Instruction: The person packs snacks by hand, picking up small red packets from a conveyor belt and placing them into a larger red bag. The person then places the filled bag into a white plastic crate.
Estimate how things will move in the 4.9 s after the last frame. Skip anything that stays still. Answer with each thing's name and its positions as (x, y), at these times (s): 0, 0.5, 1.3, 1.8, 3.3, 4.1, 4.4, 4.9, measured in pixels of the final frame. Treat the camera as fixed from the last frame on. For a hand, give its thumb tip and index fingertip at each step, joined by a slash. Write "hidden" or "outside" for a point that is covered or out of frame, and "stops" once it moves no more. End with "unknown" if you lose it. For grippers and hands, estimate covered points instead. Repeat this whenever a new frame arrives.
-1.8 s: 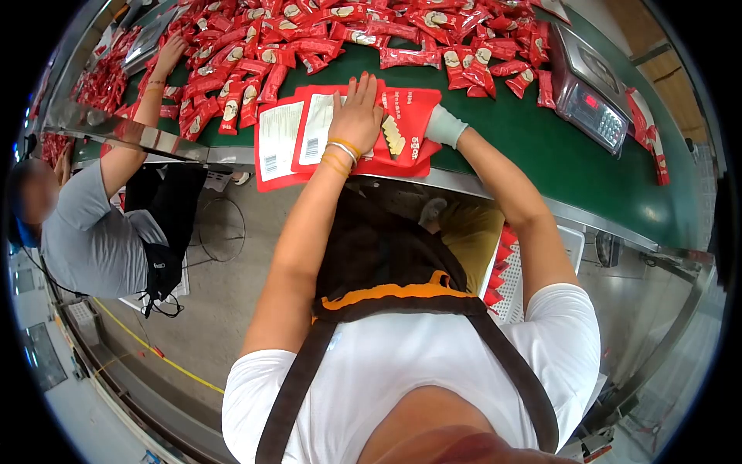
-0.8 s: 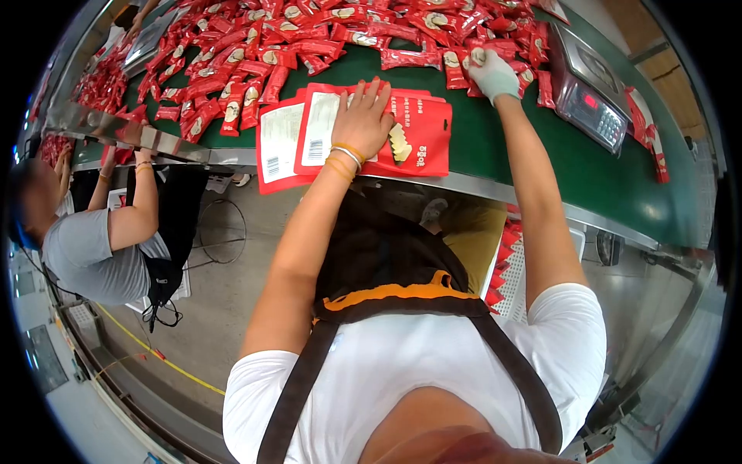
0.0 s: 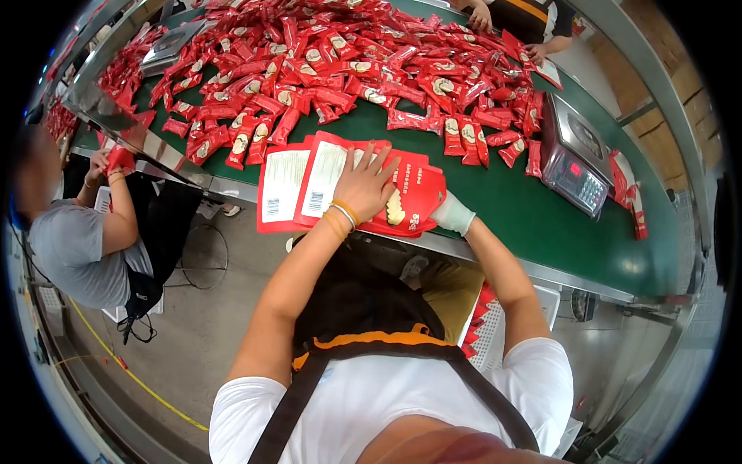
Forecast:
large red snack bag: (371, 186) (370, 189) (423, 179) (599, 157) (618, 291) (505, 343) (499, 318) (503, 298)
left hand: (393, 182)/(396, 155) (407, 197)/(408, 163) (463, 168)/(468, 151) (413, 218)/(410, 191) (413, 216)/(414, 193) (409, 213)/(412, 193) (411, 214)/(414, 194) (403, 216)/(407, 195)
right hand: (413, 204)/(406, 185) (384, 185)/(379, 165) (463, 182)/(465, 182) (604, 173)/(598, 168) (633, 310)/(633, 305) (513, 347)/(508, 352) (505, 313)/(502, 317) (489, 305)/(484, 302)

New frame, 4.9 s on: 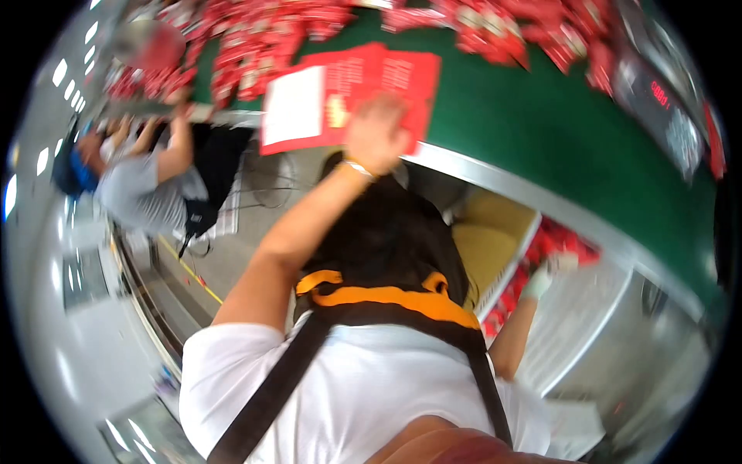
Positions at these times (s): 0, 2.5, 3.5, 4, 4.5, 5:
large red snack bag: (321, 102) (321, 102) (335, 98) (339, 94) (357, 97) (352, 96)
stack of flat red bags: (408, 93) (408, 93) (395, 107) (399, 103) (348, 103) (345, 102)
left hand: (402, 127)/(405, 102) (119, 366)/(112, 373) (292, 125)/(265, 107) (282, 112)/(276, 98) (288, 99)/(285, 79) (398, 129)/(396, 98)
right hand: (548, 256)/(543, 252) (146, 358)/(67, 351) (423, 95)/(438, 79) (419, 98)/(432, 75) (421, 88)/(434, 69) outside

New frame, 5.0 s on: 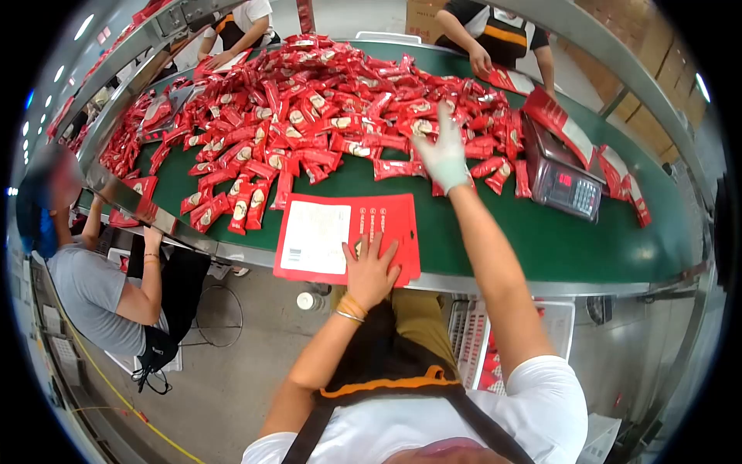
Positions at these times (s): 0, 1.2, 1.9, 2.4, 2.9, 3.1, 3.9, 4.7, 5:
large red snack bag: (348, 238) (348, 237) (346, 235) (339, 237) (339, 235) (328, 233) (326, 235) (319, 237) (351, 232)
few small red snack packets: (399, 169) (438, 167) (446, 229) (417, 241) hidden hidden hidden hidden hidden
left hand: (398, 264)/(395, 239) (402, 247)/(392, 235) (398, 243)/(385, 230) (395, 246)/(390, 242) (435, 251)/(434, 250) (383, 219)/(379, 216) (370, 234)/(358, 217) (359, 228)/(358, 227) (412, 248)/(428, 229)
right hand: (415, 132)/(444, 100) (431, 177)/(439, 154) (459, 241)/(464, 218) (433, 264)/(432, 235) (389, 245)/(389, 239) (374, 247)/(374, 241) (375, 244)/(373, 236) (370, 241)/(366, 231) (381, 243)/(374, 232)

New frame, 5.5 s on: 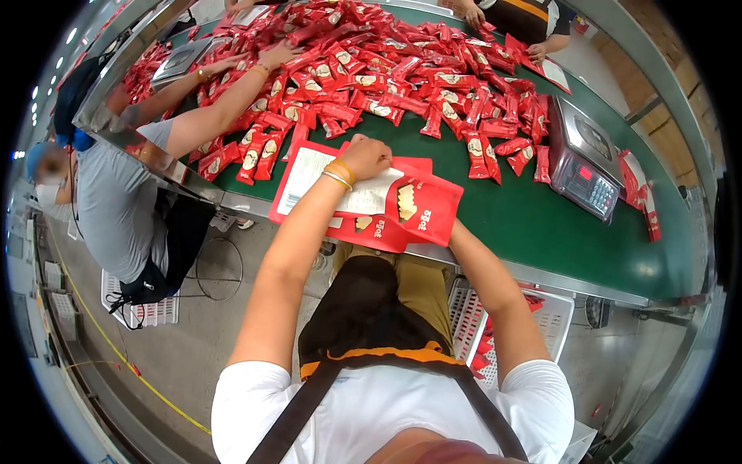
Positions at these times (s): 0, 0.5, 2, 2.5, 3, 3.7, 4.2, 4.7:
pair of small red snack packets: (482, 157) (482, 157) (482, 154) (476, 206) hidden hidden hidden hidden
pair of small red snack packets: (517, 153) (517, 153) (517, 153) (517, 153) (517, 153) (504, 175) (521, 172) hidden
right hand: (397, 206)/(392, 195) (399, 208)/(394, 198) (491, 152)/(503, 138) (483, 226)/(491, 197) (420, 206)/(409, 192) (501, 196)/(507, 176) (517, 188)/(525, 171) (435, 188)/(428, 179)

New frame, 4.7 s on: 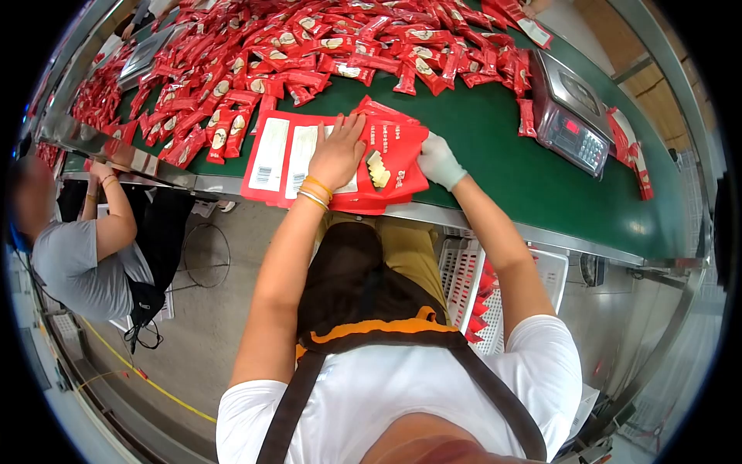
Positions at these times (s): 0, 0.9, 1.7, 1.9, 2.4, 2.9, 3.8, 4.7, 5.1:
large red snack bag: (357, 160) (356, 163) (354, 160) (355, 160) (347, 164) (337, 155) (535, 81) (596, 115) (594, 114)
small red snack packet: (386, 113) (386, 113) (374, 99) (444, 99) hidden hidden hidden hidden hidden
left hand: (361, 139)/(359, 112) (366, 143)/(360, 112) (370, 147)/(361, 114) (370, 145)/(359, 112) (368, 149)/(362, 117) (366, 145)/(360, 114) (429, 181)/(424, 154) (425, 189)/(417, 167) (423, 188)/(418, 167)
right hand: (413, 146)/(405, 137) (386, 155)/(377, 146) (380, 109)/(390, 97) (453, 128)/(459, 107) (382, 168)/(371, 147) (354, 165)/(343, 142) (577, 103)/(569, 100) (581, 188)/(572, 189) (614, 125)/(599, 117)

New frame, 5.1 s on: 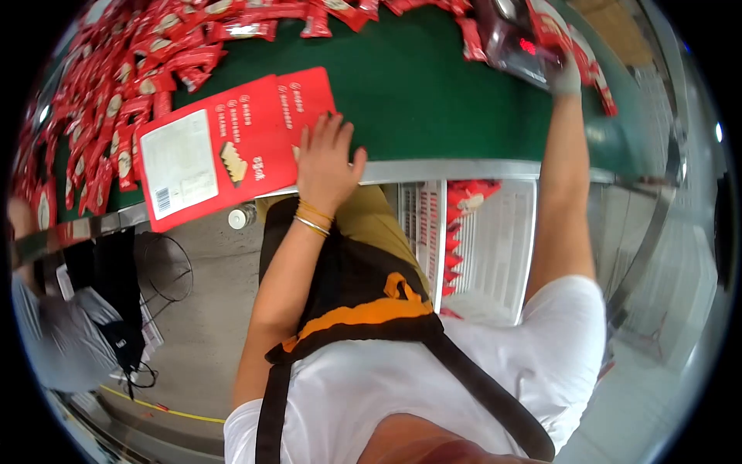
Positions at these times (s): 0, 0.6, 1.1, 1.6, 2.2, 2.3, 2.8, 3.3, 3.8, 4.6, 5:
large red snack bag: (554, 32) (528, 248) (476, 224) hidden hidden hidden hidden hidden hidden hidden hidden
heap of small red snack packets: hidden hidden hidden hidden hidden (177, 27) (188, 12) (291, 11) (399, 42) (409, 50) (422, 70)
left hand: (358, 146)/(347, 122) (362, 147)/(356, 122) (357, 146)/(357, 122) (359, 146)/(354, 122) (307, 165)/(288, 130) (306, 166)/(286, 130) (308, 165)/(289, 127) (308, 165)/(288, 127) (307, 163)/(287, 129) (305, 174)/(295, 140) (294, 167)/(278, 142)
right hand: (580, 46)/(560, 36) (550, 255)/(553, 255) (486, 218)/(483, 220) (504, 177)/(507, 170) (229, 85)/(214, 48) (168, 87)/(152, 53) (145, 49)/(156, 16) (227, 23)/(237, 3) (343, 37)/(356, 9) (350, 31)/(355, 8) (406, 82)/(419, 54)

